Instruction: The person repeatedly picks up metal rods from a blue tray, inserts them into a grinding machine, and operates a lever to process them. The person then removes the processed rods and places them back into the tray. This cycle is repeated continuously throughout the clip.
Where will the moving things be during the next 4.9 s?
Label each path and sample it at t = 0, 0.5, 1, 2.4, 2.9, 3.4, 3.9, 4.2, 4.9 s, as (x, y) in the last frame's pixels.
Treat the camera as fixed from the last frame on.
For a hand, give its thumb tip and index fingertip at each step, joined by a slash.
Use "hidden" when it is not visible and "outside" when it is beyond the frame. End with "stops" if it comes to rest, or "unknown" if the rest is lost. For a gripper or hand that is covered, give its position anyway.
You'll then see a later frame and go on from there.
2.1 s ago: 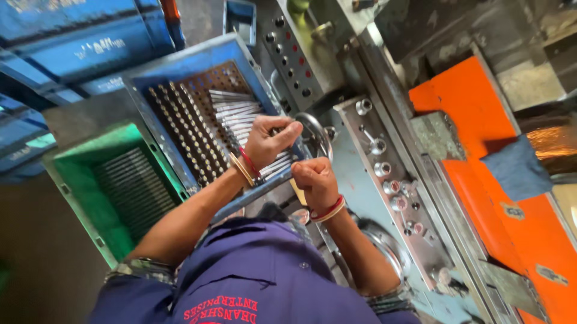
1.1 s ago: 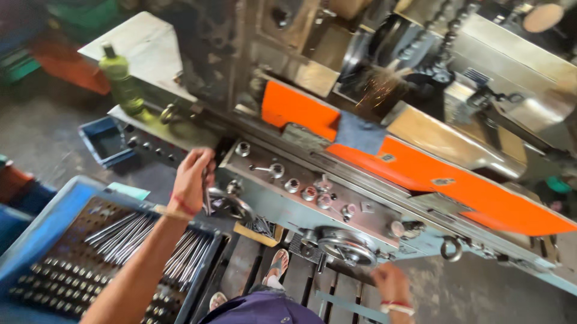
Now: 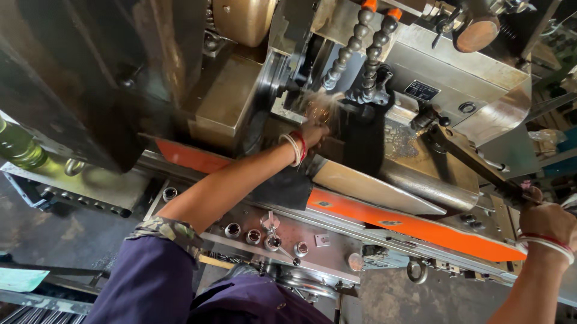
shiny steel rod: hidden hidden hidden (332, 133) (330, 134) (330, 134) (333, 128) (319, 105) (327, 99)
left hand: (331, 128)/(327, 131) (330, 146)/(329, 147) (328, 143)/(326, 144) (319, 80)/(324, 91) (320, 84)/(327, 93) (307, 81)/(311, 83) (313, 97)/(320, 99) (303, 87)/(304, 90) (306, 91)/(312, 91)
right hand: (536, 188)/(541, 219) (538, 193)/(535, 218) (536, 193)/(535, 219) (542, 204)/(544, 228) (543, 197)/(545, 223) (542, 199)/(542, 224) (542, 194)/(539, 216) stops

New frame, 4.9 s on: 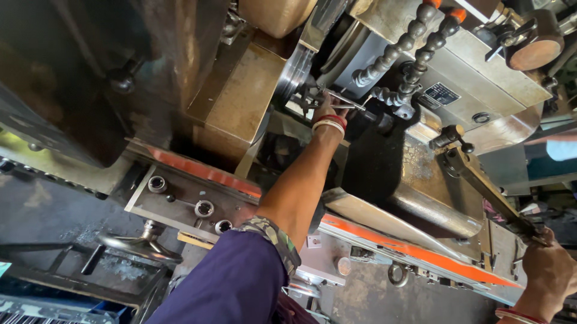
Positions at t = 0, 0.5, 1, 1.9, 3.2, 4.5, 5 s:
long dark machine lever: (491, 193) (485, 199) (475, 190) stops
shiny steel rod: (341, 107) (330, 108) (331, 114) (32, 228) outside hidden hidden
left hand: (324, 87)/(329, 88) (321, 88)/(320, 86) (319, 87)/(319, 83) (40, 213)/(51, 220) outside outside outside/(31, 320)
right hand: (548, 230)/(541, 246) (537, 239)/(530, 265) (541, 260)/(560, 254) (160, 229)/(163, 213) (31, 322)/(23, 319) outside outside

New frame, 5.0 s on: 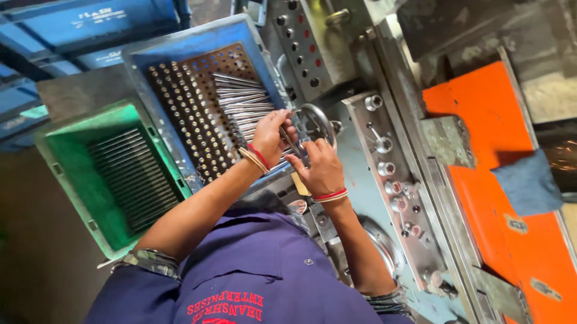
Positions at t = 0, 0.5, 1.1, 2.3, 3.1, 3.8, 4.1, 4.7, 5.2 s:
shiny steel rod: (291, 144) (294, 142) (296, 152) (478, 105) (498, 170) hidden hidden hidden hidden
left hand: (285, 108)/(289, 113) (299, 125)/(295, 140) (310, 133)/(302, 150) (545, 70)/(541, 76) (563, 164)/(558, 163) (536, 183)/(530, 181) (533, 188)/(529, 186) (527, 189)/(524, 188) (524, 188)/(519, 187)
right hand: (291, 156)/(302, 149) (310, 159)/(311, 152) (300, 170)/(310, 180) outside outside outside outside outside outside

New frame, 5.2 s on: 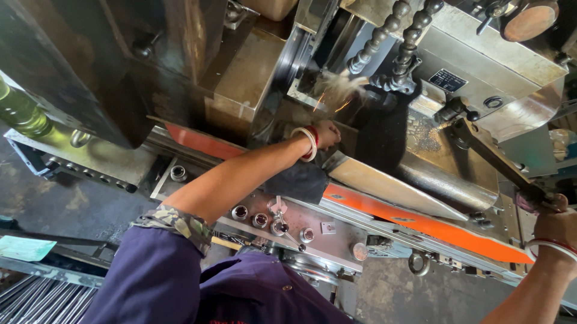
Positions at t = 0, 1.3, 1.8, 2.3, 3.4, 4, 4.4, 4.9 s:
long dark machine lever: (496, 162) (502, 170) (506, 171) (509, 168) (507, 163) (497, 167) (491, 156) hidden
shiny steel rod: hidden (353, 89) (351, 87) (353, 88) hidden (346, 89) (287, 123) (198, 177)
shiny steel rod: hidden (344, 120) (346, 123) (347, 123) hidden (345, 82) (346, 82) hidden
left hand: (344, 137)/(341, 139) (341, 61)/(345, 73) (347, 71)/(345, 82) (336, 63)/(345, 70) (330, 72)/(332, 79) (329, 70)/(327, 70) (356, 73)/(354, 68) (182, 132)/(179, 125)
right hand: (560, 199)/(550, 218) (565, 208)/(558, 231) (567, 208)/(562, 235) (567, 203)/(565, 232) (574, 199)/(567, 217) (558, 215)/(566, 239) (524, 243)/(538, 236) (206, 207)/(203, 180)

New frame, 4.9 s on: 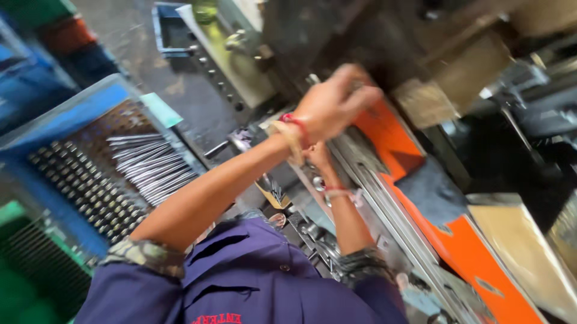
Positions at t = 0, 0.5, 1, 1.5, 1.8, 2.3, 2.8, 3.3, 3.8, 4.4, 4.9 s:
shiny steel rod: (324, 136) (212, 137) (180, 165) (160, 166) (162, 166) (170, 223) hidden hidden hidden hidden hidden
shiny steel rod: hidden hidden hidden hidden hidden hidden (153, 179) (182, 191) (154, 172) (191, 197) (174, 212)
left hand: (368, 97)/(358, 87) (204, 111)/(203, 128) (185, 151)/(184, 162) (61, 143)/(88, 155) (52, 182)/(66, 185) (83, 190)/(94, 192) (138, 169)/(145, 169) (174, 166)/(182, 170) (167, 165)/(158, 161) (188, 182)/(193, 194) (178, 191)/(182, 205)
right hand: (296, 160)/(305, 136) (227, 128)/(226, 141) (170, 174)/(189, 172) (178, 168)/(173, 164) (171, 175)/(171, 173) (171, 222)/(178, 219) (140, 204)/(149, 200) (180, 204)/(192, 203) (215, 225)/(235, 214) (192, 226)/(189, 219) (192, 229)/(205, 248)

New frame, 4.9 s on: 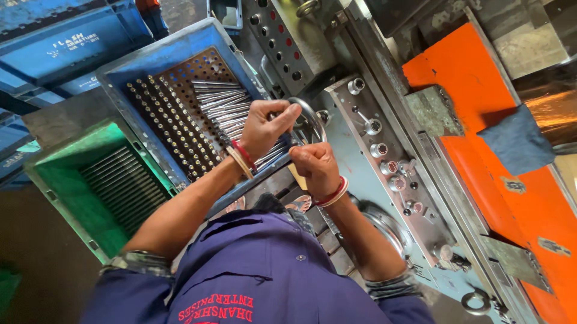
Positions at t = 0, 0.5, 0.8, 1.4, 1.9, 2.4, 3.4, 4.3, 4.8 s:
shiny steel rod: (287, 131) (228, 126) (238, 149) (363, 91) (555, 91) (503, 130) hidden (530, 136) (533, 136)
left hand: (297, 108)/(293, 126) (224, 101)/(227, 102) (237, 115)/(238, 114) (395, 48)/(392, 51) outside (571, 119)/(571, 115) (526, 147)/(522, 147) outside outside/(576, 99)
right hand: (298, 151)/(306, 172) (358, 185)/(352, 206) (352, 244)/(344, 262) (450, 277)/(457, 277) outside outside outside outside outside

